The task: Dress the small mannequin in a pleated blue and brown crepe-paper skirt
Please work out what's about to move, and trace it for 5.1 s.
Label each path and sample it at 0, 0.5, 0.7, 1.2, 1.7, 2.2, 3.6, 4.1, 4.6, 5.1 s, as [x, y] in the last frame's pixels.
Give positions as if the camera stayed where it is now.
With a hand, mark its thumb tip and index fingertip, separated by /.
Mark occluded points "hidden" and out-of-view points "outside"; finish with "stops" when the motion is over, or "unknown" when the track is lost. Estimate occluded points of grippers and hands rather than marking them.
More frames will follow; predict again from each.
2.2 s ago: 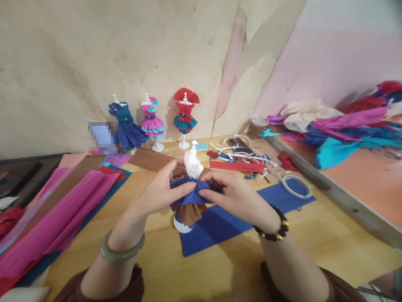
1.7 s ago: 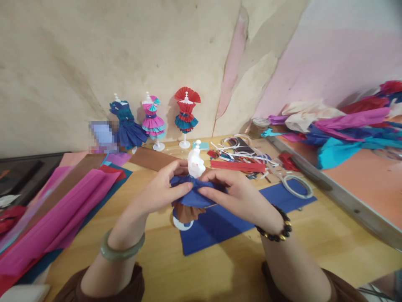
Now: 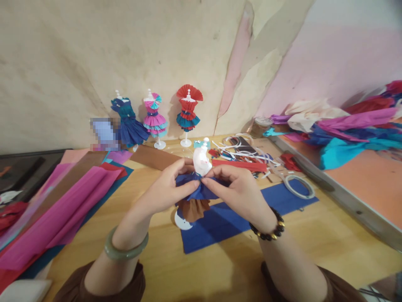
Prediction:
small white mannequin with blue and brown paper skirt: [196, 186] [195, 188] [193, 186] [191, 184] [183, 179] [187, 185] [192, 188] [214, 191] [222, 183] [227, 182]
left hand: [202, 183]/[204, 167] [205, 180]/[203, 167] [201, 178]/[200, 169] [196, 176]/[190, 151] [186, 164]/[176, 144] [192, 167]/[180, 150] [196, 174]/[182, 146] [211, 177]/[186, 145] [210, 188]/[220, 192] [209, 195]/[218, 194]
right hand: [203, 180]/[203, 182] [203, 179]/[204, 182] [203, 183]/[201, 181] [201, 188]/[201, 179] [209, 181]/[208, 162] [195, 186]/[189, 184] [205, 175]/[204, 164] [213, 169]/[209, 158] [229, 154]/[222, 155] [236, 153]/[229, 153]

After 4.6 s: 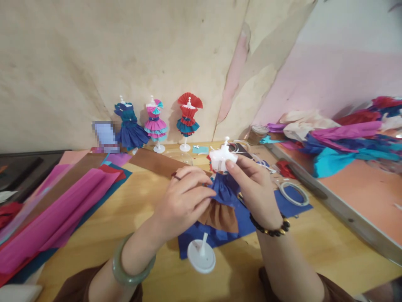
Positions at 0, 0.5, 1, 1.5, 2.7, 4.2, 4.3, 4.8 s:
small white mannequin with blue and brown paper skirt: [219, 188] [224, 187] [227, 182] [225, 180] [203, 191] [193, 191] [193, 192] [190, 194]
left hand: [207, 193]/[217, 197] [206, 199]/[215, 198] [202, 193]/[211, 196] [213, 196]/[203, 200] [206, 186]/[196, 153] [194, 184]/[181, 148] [194, 184]/[184, 152] [194, 192]/[187, 156]
right hand: [226, 161]/[220, 161] [233, 160]/[226, 159] [237, 157]/[233, 150] [230, 160]/[233, 149] [206, 183]/[208, 153] [208, 180]/[202, 175] [204, 186]/[201, 180] [197, 189]/[198, 187]

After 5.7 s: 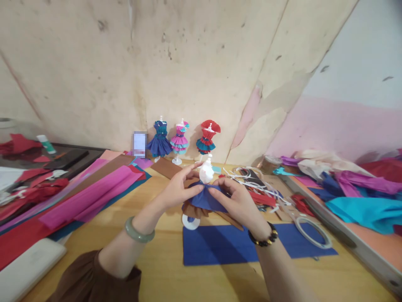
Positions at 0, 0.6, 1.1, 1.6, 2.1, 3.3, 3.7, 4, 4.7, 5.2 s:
left hand: [204, 187]/[204, 162] [203, 186]/[203, 163] [205, 185]/[203, 164] [206, 185]/[206, 166] [206, 185]/[205, 167] [210, 183]/[205, 165] stops

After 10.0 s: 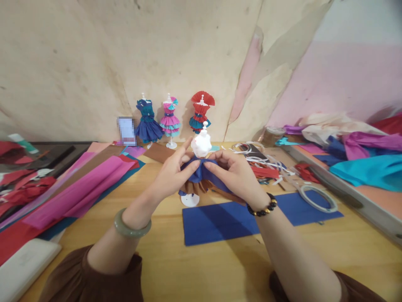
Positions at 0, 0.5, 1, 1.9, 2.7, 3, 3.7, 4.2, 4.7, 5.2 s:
right hand: [205, 164]/[205, 163] [205, 165]/[202, 165] [205, 168]/[200, 169] [204, 165]/[204, 166] [202, 167]/[203, 164] [205, 166]/[202, 162] [204, 168]/[200, 169] [204, 168]/[198, 171] [204, 167]/[200, 170] [205, 165]/[200, 166]

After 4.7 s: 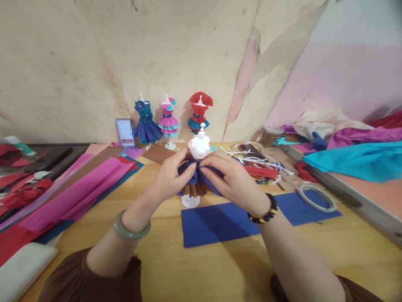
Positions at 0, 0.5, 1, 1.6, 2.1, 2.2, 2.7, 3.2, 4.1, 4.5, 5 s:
small white mannequin with blue and brown paper skirt: [196, 170] [195, 170] [195, 170] [196, 170] [197, 170] [198, 171] [199, 171] [192, 168] [188, 168] [196, 174] [196, 174]
left hand: [197, 164]/[199, 146] [197, 164]/[197, 143] [197, 163]/[197, 143] [197, 164]/[198, 145] [198, 166]/[200, 146] [198, 166]/[202, 147] [202, 165]/[206, 151] [196, 155]/[195, 141] [193, 151]/[193, 140] [199, 160]/[191, 136] [203, 168]/[200, 143]
right hand: [202, 168]/[198, 171] [204, 166]/[199, 167] [203, 167]/[199, 167] [203, 167]/[198, 168] [203, 166]/[203, 165] [203, 166]/[204, 165] [203, 165]/[207, 165] [209, 162]/[209, 152] [195, 178]/[193, 179] [205, 162]/[202, 159] [205, 167]/[210, 173]

